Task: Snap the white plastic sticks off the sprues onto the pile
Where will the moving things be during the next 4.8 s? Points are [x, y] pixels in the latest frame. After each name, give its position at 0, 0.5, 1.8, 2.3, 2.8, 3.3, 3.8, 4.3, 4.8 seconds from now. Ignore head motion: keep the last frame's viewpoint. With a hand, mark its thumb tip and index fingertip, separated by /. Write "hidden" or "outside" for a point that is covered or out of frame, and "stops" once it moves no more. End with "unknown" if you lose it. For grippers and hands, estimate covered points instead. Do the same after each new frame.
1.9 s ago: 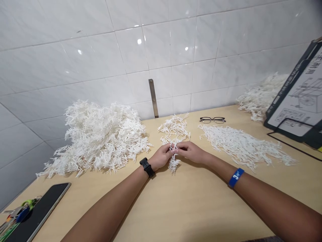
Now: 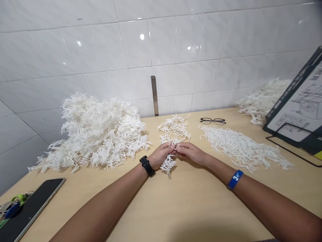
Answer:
white plastic sprue with sticks: [170, 160] [169, 156] [169, 160] [167, 152] [169, 152] [171, 154] [174, 151] [177, 145] [177, 147]
left hand: [177, 146]/[173, 151] [175, 144]/[172, 150] [179, 147]/[178, 154] [166, 138]/[163, 147] [166, 137]/[171, 143] [172, 141]/[176, 144] [174, 141]/[176, 145] [174, 143]/[169, 134] [175, 146]/[176, 144]
right hand: [176, 148]/[181, 155] [177, 144]/[184, 154] [178, 146]/[184, 155] [200, 128]/[207, 136] unknown

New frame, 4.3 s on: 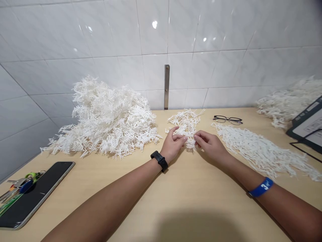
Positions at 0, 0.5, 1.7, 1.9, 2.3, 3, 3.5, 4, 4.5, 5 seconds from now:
white plastic sprue with sticks: [190, 141] [189, 143] [187, 144] [189, 147] [189, 147] [191, 144] [189, 142] [190, 145] [192, 141] [192, 143]
left hand: [188, 138]/[181, 129] [188, 141]/[188, 139] [187, 139]/[187, 145] [190, 144]/[189, 148] [193, 144]/[191, 149] [190, 147]/[189, 151] [188, 142]/[187, 147] [192, 147]/[190, 151] [192, 144]/[189, 151] [192, 147]/[188, 153]
right hand: [194, 137]/[195, 142] [192, 139]/[193, 139] [192, 140]/[193, 146] [189, 145]/[194, 148] [191, 140]/[199, 151] [212, 125]/[215, 135] [231, 118]/[227, 133] [191, 147]/[198, 154] [192, 140]/[203, 146] [228, 123]/[231, 124]

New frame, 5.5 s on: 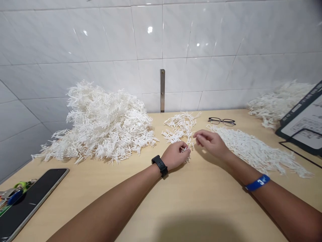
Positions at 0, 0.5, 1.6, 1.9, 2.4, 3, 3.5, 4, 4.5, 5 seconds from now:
white plastic sprue with sticks: [188, 147] [187, 149] [186, 145] [188, 148] [192, 151] [192, 152] [192, 150] [188, 149] [187, 149] [190, 156]
left hand: [190, 150]/[188, 152] [190, 153]/[188, 151] [188, 145]/[186, 152] [188, 149]/[186, 155] [194, 149]/[196, 157] [193, 148]/[195, 154] [192, 148]/[189, 155] [187, 145]/[186, 153] [187, 146]/[186, 153] [190, 151]/[185, 157]
right hand: [198, 137]/[195, 139] [189, 149]/[182, 150] [189, 145]/[190, 146] [191, 153]/[195, 154] [193, 153]/[198, 154] [193, 149]/[198, 152] [195, 142]/[200, 145] [224, 121]/[225, 131] [188, 146]/[194, 152] [188, 150]/[197, 156]

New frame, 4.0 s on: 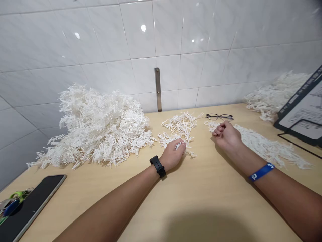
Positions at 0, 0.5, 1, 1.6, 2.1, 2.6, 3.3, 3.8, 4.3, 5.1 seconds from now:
white plastic sprue with sticks: [186, 148] [185, 147] [188, 154] [181, 145] [183, 145] [186, 148] [189, 151] stops
left hand: [185, 143]/[184, 151] [185, 145]/[184, 152] [188, 150]/[183, 156] [181, 142]/[181, 147] [180, 135]/[183, 149] [185, 138]/[186, 151] [188, 145]/[185, 154] stops
right hand: [221, 117]/[223, 126] [185, 144]/[192, 150] [186, 148]/[195, 154] [219, 121]/[224, 120] [188, 140]/[185, 140] [186, 143]/[183, 144] [186, 144]/[194, 152] [187, 137]/[198, 144] [214, 117]/[219, 129] [187, 139]/[196, 148]

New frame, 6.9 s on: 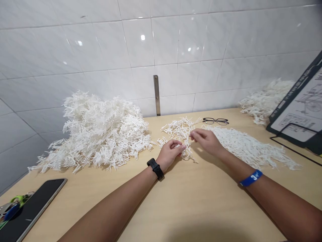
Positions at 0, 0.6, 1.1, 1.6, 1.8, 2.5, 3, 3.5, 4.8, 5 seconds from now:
white plastic sprue with sticks: [187, 151] [189, 146] [186, 149] [185, 148] [183, 149] [184, 144] [181, 145] [183, 150] stops
left hand: [187, 145]/[182, 146] [188, 148]/[184, 142] [185, 147]/[185, 142] [190, 150]/[182, 139] [187, 149]/[182, 141] [185, 144]/[181, 143] [185, 143]/[182, 148] [186, 143]/[186, 154] stops
right hand: [194, 134]/[191, 138] [188, 142]/[182, 140] [183, 145]/[181, 143] [185, 143]/[186, 146] [184, 142]/[186, 146] [187, 140]/[189, 143] [183, 144]/[187, 148] [184, 143]/[190, 153] [184, 147]/[191, 155] [185, 144]/[191, 154]

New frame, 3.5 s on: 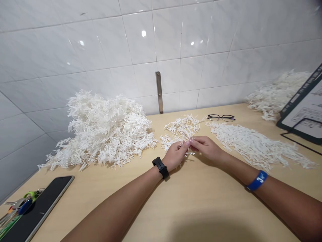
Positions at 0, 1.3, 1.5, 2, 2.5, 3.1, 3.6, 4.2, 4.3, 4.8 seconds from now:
white plastic sprue with sticks: [188, 148] [188, 148] [189, 147] [190, 149] [191, 154] [189, 153] [190, 154] [188, 153] stops
left hand: [191, 141]/[191, 152] [187, 143]/[186, 152] [189, 144]/[189, 153] [189, 149]/[188, 156] [189, 150]/[187, 156] [186, 147]/[183, 156] [188, 148]/[183, 156] [186, 146]/[183, 154] [186, 146]/[182, 153] [183, 145]/[179, 153]
right hand: [188, 141]/[195, 151] [188, 145]/[196, 153] [190, 142]/[196, 152] [188, 143]/[191, 151] [187, 144]/[184, 150] [190, 139]/[190, 147] [188, 142]/[189, 150] [191, 138]/[198, 146] [190, 138]/[197, 145] [221, 120]/[226, 127]

